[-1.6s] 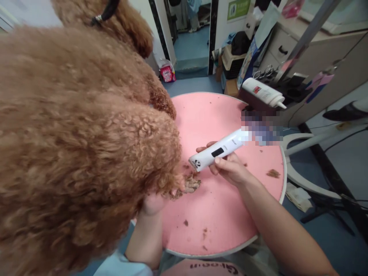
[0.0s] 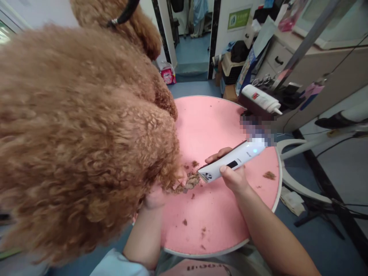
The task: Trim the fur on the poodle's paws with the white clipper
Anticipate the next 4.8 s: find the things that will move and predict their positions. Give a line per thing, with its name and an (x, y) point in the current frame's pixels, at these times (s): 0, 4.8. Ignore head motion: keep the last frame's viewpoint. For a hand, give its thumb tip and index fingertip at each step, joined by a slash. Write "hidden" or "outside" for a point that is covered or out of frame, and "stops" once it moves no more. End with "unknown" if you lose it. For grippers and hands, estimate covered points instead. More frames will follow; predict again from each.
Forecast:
white electric clipper: (232, 160) (218, 160)
left hand: (161, 175)/(181, 182) (168, 175)/(172, 179)
right hand: (220, 167)/(220, 156) (209, 162)/(210, 155)

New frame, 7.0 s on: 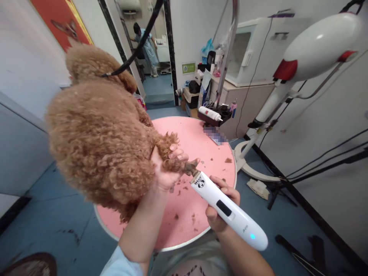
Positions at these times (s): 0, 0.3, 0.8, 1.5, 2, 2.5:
white electric clipper: (228, 209) (226, 204) (214, 213) (208, 213) (204, 219) (219, 214)
brown poodle: (103, 134) (103, 136) (102, 137) (96, 138) (92, 138) (96, 136)
left hand: (159, 140)/(169, 150) (162, 141)/(171, 149) (164, 143)/(172, 148) (164, 142)/(170, 146) (163, 142)/(170, 147) (166, 142)/(171, 147)
right hand: (209, 213)/(222, 190) (205, 212)/(218, 186) (186, 212)/(209, 186) (189, 211)/(199, 190) (184, 203)/(195, 192) (196, 202)/(196, 192)

